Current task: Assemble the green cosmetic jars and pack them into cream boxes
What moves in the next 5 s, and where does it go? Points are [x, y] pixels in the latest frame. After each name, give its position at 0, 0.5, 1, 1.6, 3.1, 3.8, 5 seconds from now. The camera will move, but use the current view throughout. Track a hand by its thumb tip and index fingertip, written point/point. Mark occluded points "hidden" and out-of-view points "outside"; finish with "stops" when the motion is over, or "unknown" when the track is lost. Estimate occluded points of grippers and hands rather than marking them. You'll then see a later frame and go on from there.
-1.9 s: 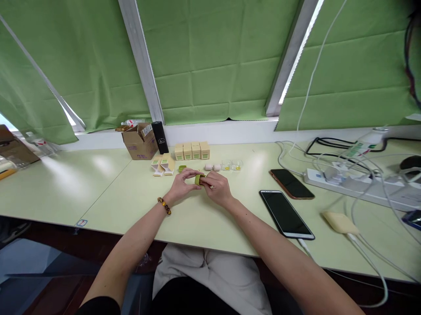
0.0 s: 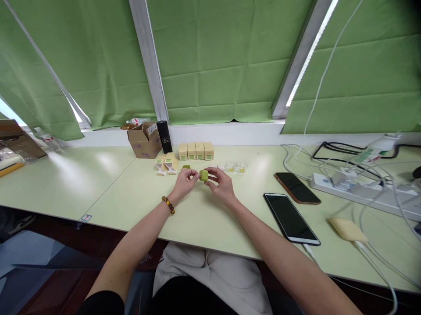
green jar base: [204, 175] [206, 174] [203, 176] [203, 175] [202, 172] [204, 176] [195, 169]
left hand: [200, 174]/[199, 176] [195, 172]/[196, 173] [205, 181]/[205, 169] [203, 179]/[204, 169] [199, 172]/[197, 173] [200, 180]/[200, 164] [195, 171]/[197, 168]
right hand: [204, 180]/[206, 170] [206, 178]/[208, 169] [206, 180]/[202, 176] [207, 180]/[199, 177] [208, 181]/[204, 168] [205, 179]/[203, 169] [223, 171]/[219, 170]

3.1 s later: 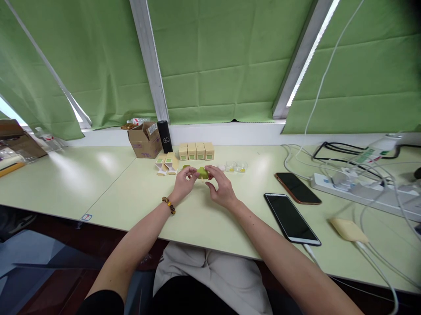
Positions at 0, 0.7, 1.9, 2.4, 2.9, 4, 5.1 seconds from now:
green jar base: [203, 172] [205, 176] [195, 168] [192, 166] [195, 160] [202, 169] [204, 173]
white jar insert: hidden [221, 168] [221, 168] [210, 167] [213, 167] [210, 169] [211, 172]
left hand: [200, 172]/[197, 173] [200, 180]/[201, 164] [195, 171]/[197, 168] [192, 169]/[193, 164] [196, 163]/[195, 162] [202, 171]/[203, 161] [208, 177]/[206, 166]
right hand: [208, 181]/[204, 168] [205, 179]/[204, 169] [224, 171]/[220, 170] [211, 169]/[210, 164] [212, 169]/[212, 166] [208, 170]/[209, 167] [209, 170]/[207, 172]

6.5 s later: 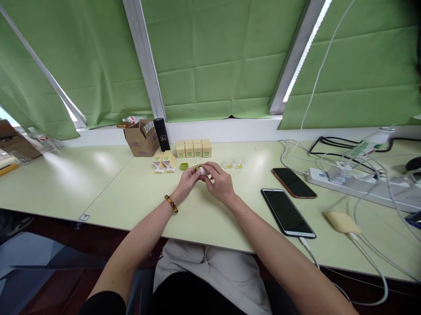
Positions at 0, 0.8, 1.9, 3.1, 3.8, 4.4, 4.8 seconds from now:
left hand: [203, 170]/[207, 167] [203, 169]/[204, 165] [204, 171]/[205, 168] [196, 165]/[203, 173] [199, 177]/[209, 164] [200, 173]/[195, 162] [200, 172]/[193, 162]
right hand: [203, 174]/[199, 166] [204, 174]/[198, 165] [202, 175]/[197, 165] [201, 175]/[209, 160] [203, 172]/[212, 160] [234, 166]/[235, 158] [241, 172]/[238, 166]

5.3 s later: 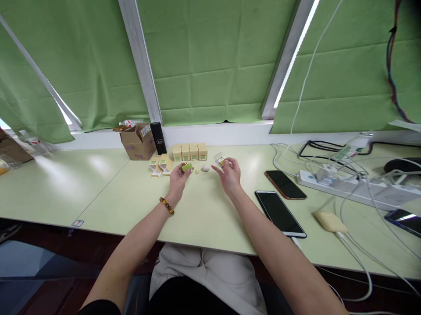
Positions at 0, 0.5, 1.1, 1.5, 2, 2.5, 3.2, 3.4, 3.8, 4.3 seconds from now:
green jar base: [187, 167] [186, 167] [187, 165] [189, 167] [193, 170] [195, 170] [200, 170] stops
clear plastic jar cover: [220, 160] [208, 173] [204, 170] [201, 171] [201, 173] [201, 174] [199, 169] stops
left hand: [191, 168]/[186, 164] [189, 169]/[185, 165] [191, 168]/[188, 164] [191, 167]/[192, 167] [198, 174]/[193, 166] [200, 176]/[193, 168] [196, 173]/[192, 164] [198, 174]/[194, 165] [199, 174]/[196, 167] [197, 172]/[195, 168]
right hand: [224, 159]/[226, 160] [214, 167]/[208, 165] [204, 171]/[207, 165] [198, 178]/[204, 167] [198, 180]/[203, 169] [197, 180]/[202, 169] [203, 173]/[207, 164] [203, 173]/[205, 164] [203, 173]/[203, 166] [198, 176]/[208, 162]

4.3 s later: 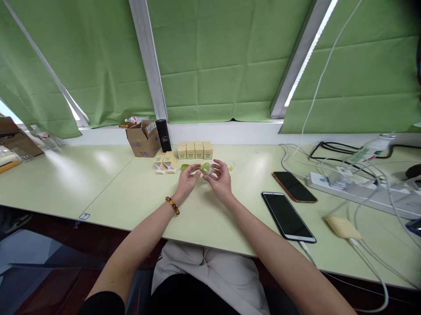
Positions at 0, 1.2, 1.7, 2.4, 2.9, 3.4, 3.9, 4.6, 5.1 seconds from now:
green jar base: [206, 168] [206, 171] [204, 180] [206, 183] stops
clear plastic jar cover: [206, 168] [206, 172] [204, 181] stops
cream paper box: [170, 162] [170, 162] [170, 162] [170, 158] [186, 148] [218, 158] [204, 169] [204, 173] [203, 162]
left hand: [203, 171]/[200, 166] [194, 166]/[192, 166] [183, 167]/[182, 161] [176, 166]/[170, 159] [187, 160]/[181, 147] [209, 171]/[203, 151] [195, 173]/[197, 169] [200, 177]/[199, 166] [199, 169]/[190, 157]
right hand: [203, 175]/[214, 161] [203, 176]/[208, 167] [206, 187]/[206, 170] [214, 179]/[216, 165] [207, 172]/[210, 164] [215, 166]/[215, 158] [213, 176]/[209, 169] [205, 180]/[209, 167] [207, 171]/[216, 158]

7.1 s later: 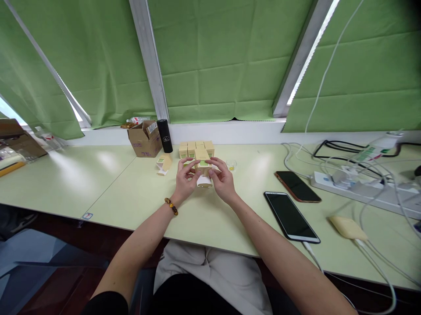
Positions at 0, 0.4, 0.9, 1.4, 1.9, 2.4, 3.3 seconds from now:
cream paper box: [203, 164] [204, 165] [207, 164] [201, 162] [201, 162] [202, 162] [191, 157]
left hand: [201, 171]/[200, 162] [202, 172]/[201, 162] [209, 182]/[202, 158] [199, 171]/[197, 160] [199, 170]/[196, 162] [202, 172]/[197, 162] [192, 166]/[191, 160]
right hand: [210, 169]/[206, 162] [210, 169]/[206, 162] [211, 167]/[209, 159] [207, 173]/[204, 162] [204, 175]/[203, 164] [206, 172]/[204, 163] [196, 187]/[189, 178]

